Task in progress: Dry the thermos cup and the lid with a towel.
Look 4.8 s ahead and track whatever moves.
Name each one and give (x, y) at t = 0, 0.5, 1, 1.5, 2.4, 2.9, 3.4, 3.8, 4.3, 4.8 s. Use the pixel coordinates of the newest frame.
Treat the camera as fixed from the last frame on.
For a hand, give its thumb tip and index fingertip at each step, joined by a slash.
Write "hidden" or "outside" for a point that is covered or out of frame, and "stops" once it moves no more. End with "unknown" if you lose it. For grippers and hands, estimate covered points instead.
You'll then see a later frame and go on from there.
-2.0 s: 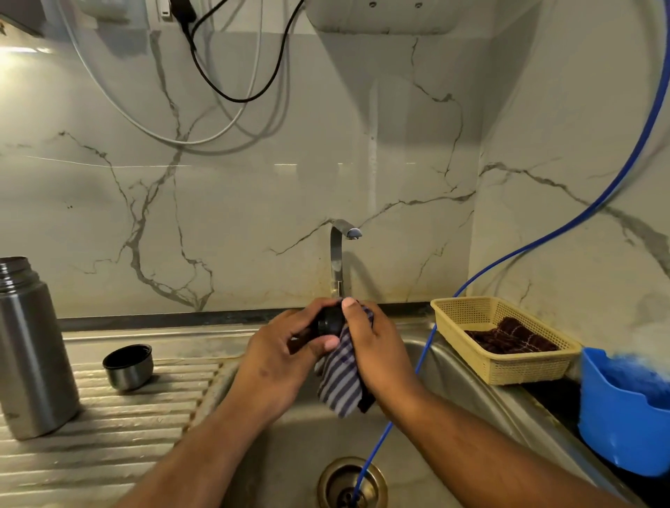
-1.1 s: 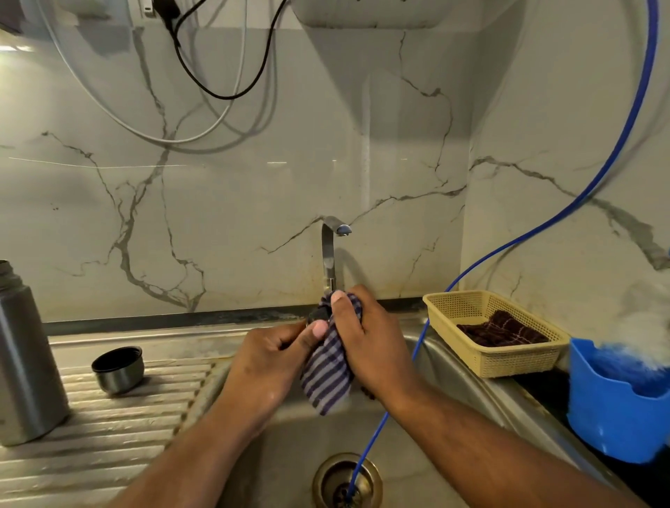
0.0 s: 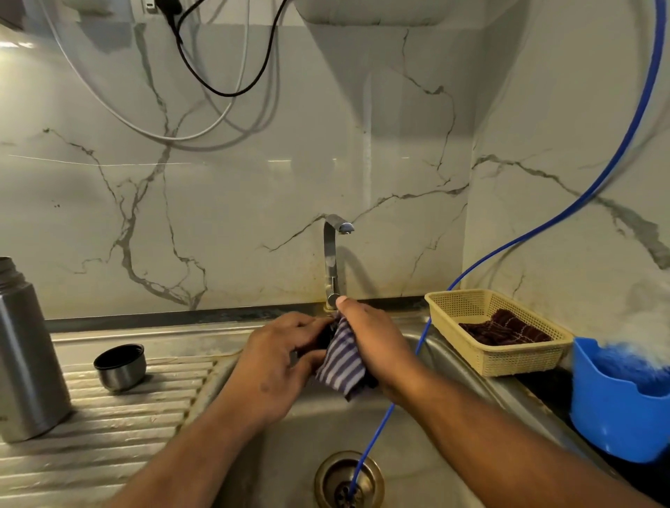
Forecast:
black thermos stopper lid: (323, 337) (308, 330) (335, 338) (328, 332) (316, 331) (305, 305) (308, 306) (316, 339) (320, 344) (306, 332)
purple striped towel: (343, 361) (339, 377) (357, 361) (359, 344) (347, 352) (331, 364) (364, 346) (454, 262) (462, 311) (477, 318)
left hand: (328, 347)/(341, 317) (320, 326)/(342, 350) (345, 357)/(343, 317) (341, 350)/(334, 302) (335, 352)/(325, 301) (321, 322)/(307, 291) (312, 325)/(316, 305) (332, 356)/(318, 329) (335, 361)/(320, 333) (313, 356)/(301, 321)
right hand: (339, 296)/(326, 322) (325, 314)/(317, 312) (344, 310)/(337, 332) (353, 281)/(346, 318) (328, 289)/(331, 294) (335, 298)/(328, 319) (350, 293)/(361, 294) (447, 260)/(468, 228) (467, 314)/(479, 296) (294, 338)/(301, 297)

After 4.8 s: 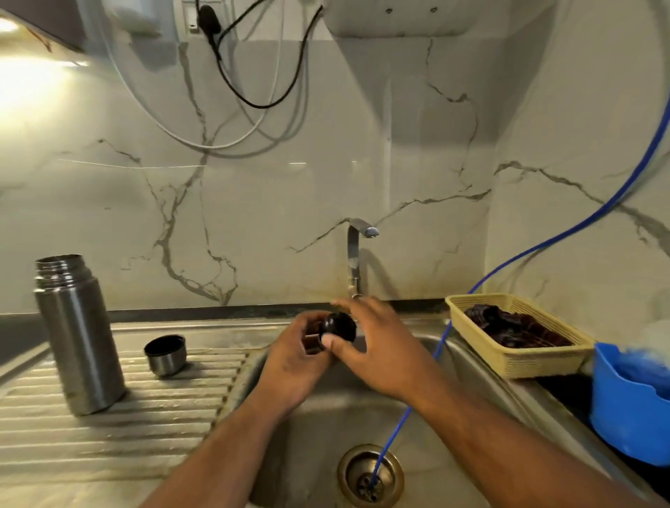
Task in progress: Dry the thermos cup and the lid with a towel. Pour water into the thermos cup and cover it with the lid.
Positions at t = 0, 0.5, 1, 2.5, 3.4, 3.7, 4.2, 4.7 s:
black thermos stopper lid: (335, 329) (324, 357) (271, 365) (216, 348) stops
steel thermos flask: (80, 335) (80, 335) (80, 335) (80, 335) (76, 330) outside outside outside
left hand: (341, 351)/(331, 319) (329, 381)/(317, 330) (183, 430)/(184, 393) outside outside outside outside outside
right hand: (326, 333)/(332, 296) (313, 371)/(316, 335) (251, 363)/(258, 351) (45, 380)/(55, 344) (6, 313)/(75, 282) outside outside outside

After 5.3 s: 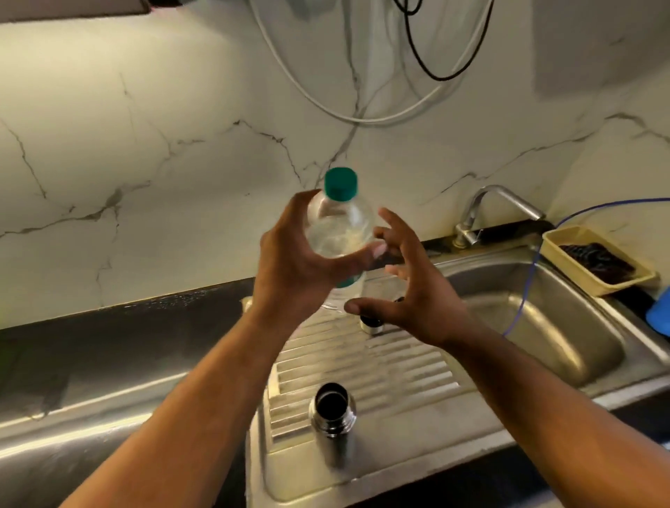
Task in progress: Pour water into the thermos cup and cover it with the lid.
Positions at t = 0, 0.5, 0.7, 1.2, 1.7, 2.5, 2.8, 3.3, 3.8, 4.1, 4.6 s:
steel thermos flask: (333, 422) (333, 422) (333, 422) (333, 422) (333, 422) (333, 422) (333, 422) (333, 422) (333, 420) (300, 366) (294, 368)
clear plastic water bottle: (339, 243) (449, 384) (451, 394) (443, 394) (445, 396) (447, 394) (446, 394) (437, 389) (431, 388) (432, 388) (410, 375)
teal bottle cap: (340, 183) (462, 344) (484, 355) (482, 352) (483, 357) (225, 356) (217, 390) (215, 402) stops
left hand: (384, 248)/(333, 194) (509, 366)/(471, 321) (481, 356)/(486, 338) (500, 353)/(468, 342) (495, 363)/(474, 345) (241, 353)/(229, 347) (227, 395)/(221, 386) (241, 396)/(216, 372) (361, 447)/(336, 385) (322, 381)/(290, 338) (322, 370)/(289, 328)
right hand: (348, 303)/(377, 214) (441, 411)/(441, 368) (442, 415)/(443, 373) (436, 419)/(440, 369) (441, 420)/(442, 370) (425, 422)/(436, 394) (414, 418)/(432, 377) (404, 411)/(425, 368) (404, 408)/(427, 364) (406, 408)/(428, 365) (384, 394)/(404, 348)

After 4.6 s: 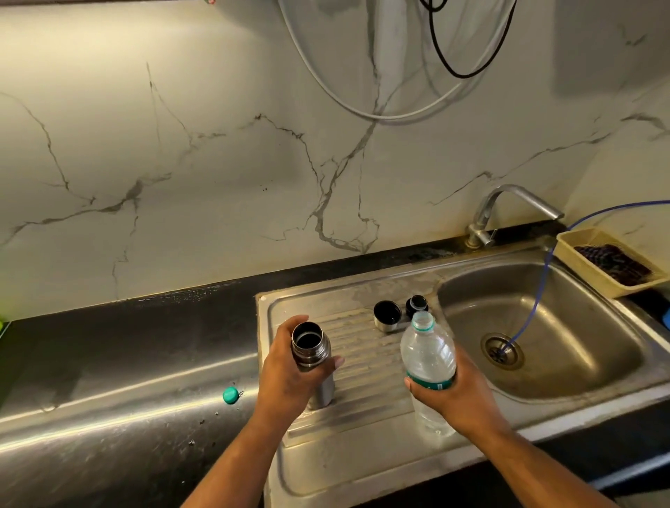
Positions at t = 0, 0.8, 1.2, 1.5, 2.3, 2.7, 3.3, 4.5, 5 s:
clear plastic water bottle: (429, 372) (389, 321) (397, 324) (397, 323) (397, 319) stops
right hand: (405, 389)/(425, 343) (373, 348)/(367, 287) (381, 350)/(367, 291) (382, 350)/(365, 291) (385, 349)/(364, 288) stops

